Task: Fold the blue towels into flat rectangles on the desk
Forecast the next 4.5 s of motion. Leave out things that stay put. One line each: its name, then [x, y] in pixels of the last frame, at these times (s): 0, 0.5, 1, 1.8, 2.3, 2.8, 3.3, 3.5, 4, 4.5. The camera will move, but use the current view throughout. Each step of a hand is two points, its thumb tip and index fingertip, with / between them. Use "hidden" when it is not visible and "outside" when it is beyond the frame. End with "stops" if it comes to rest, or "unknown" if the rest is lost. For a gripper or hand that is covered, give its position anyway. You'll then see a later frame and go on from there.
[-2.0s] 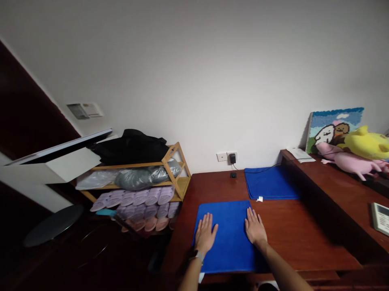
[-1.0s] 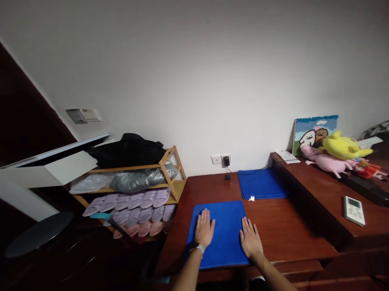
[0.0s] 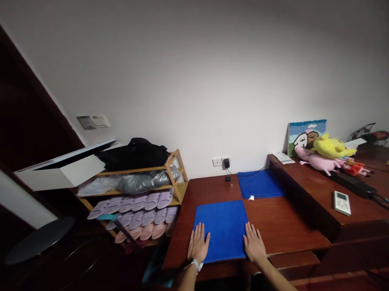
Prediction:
folded blue towel: [222, 230] [222, 230] [222, 230] [222, 230] [222, 230] [222, 230] [214, 236] [214, 239] outside [280, 193]
folded blue towel: [260, 184] [260, 184] [260, 184] [258, 182] [265, 195] [275, 224] [284, 231] stops
left hand: [210, 233]/[204, 223] [234, 232]/[230, 220] [211, 240]/[207, 228] unknown
right hand: [244, 234]/[246, 223] [245, 235]/[244, 223] [244, 235]/[245, 224] [257, 197]/[255, 189] [260, 217]/[258, 208] [269, 254]/[266, 240] [245, 261]/[236, 257] [250, 257]/[240, 253] [315, 252]/[293, 237] [315, 171]/[305, 168]

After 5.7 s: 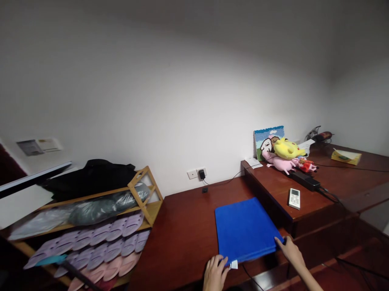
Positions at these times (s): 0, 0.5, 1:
folded blue towel: [246, 230] [248, 237] [244, 240]
left hand: [226, 265]/[229, 258] [226, 278]/[226, 278] unknown
right hand: [277, 235]/[281, 240] [283, 248]/[283, 252] [268, 237]/[266, 232]

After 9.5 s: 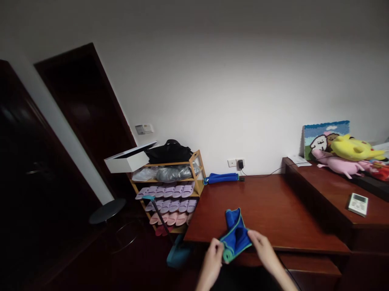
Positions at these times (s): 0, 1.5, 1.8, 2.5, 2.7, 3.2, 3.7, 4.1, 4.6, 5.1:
blue towel with green trim: [235, 235] [243, 187] [245, 209] [243, 217] stops
left hand: [221, 241]/[219, 249] [187, 194]/[185, 196] [199, 217]/[196, 223] [198, 235]/[196, 238] [197, 236]/[198, 237] [196, 238]/[199, 236] [195, 238]/[199, 236] [196, 233]/[199, 234] [196, 238]/[199, 237] [197, 238]/[198, 239]
right hand: [251, 231]/[246, 237] [310, 189]/[307, 186] [301, 223]/[299, 224] [304, 241]/[302, 238] [302, 241]/[300, 239] [311, 240]/[309, 241] [312, 242]/[308, 240] [310, 238]/[309, 238] [309, 241]/[309, 242] [309, 239]/[311, 245]

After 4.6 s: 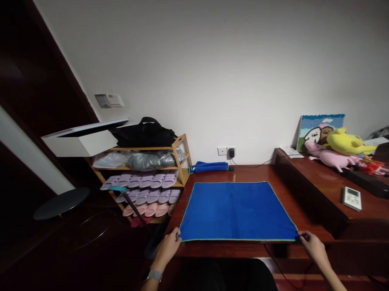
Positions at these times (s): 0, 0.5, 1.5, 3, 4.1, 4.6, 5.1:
left hand: [177, 237]/[180, 235] [178, 237]/[180, 238] [194, 214]/[198, 214] [219, 187]/[218, 181] [215, 203]/[215, 194] [201, 216]/[198, 207] [198, 216]/[195, 207]
right hand: [300, 235]/[298, 235] [300, 233]/[300, 238] [266, 212]/[264, 208] [247, 188]/[249, 182] [256, 201]/[257, 193] [264, 215]/[266, 206] [275, 215]/[276, 206]

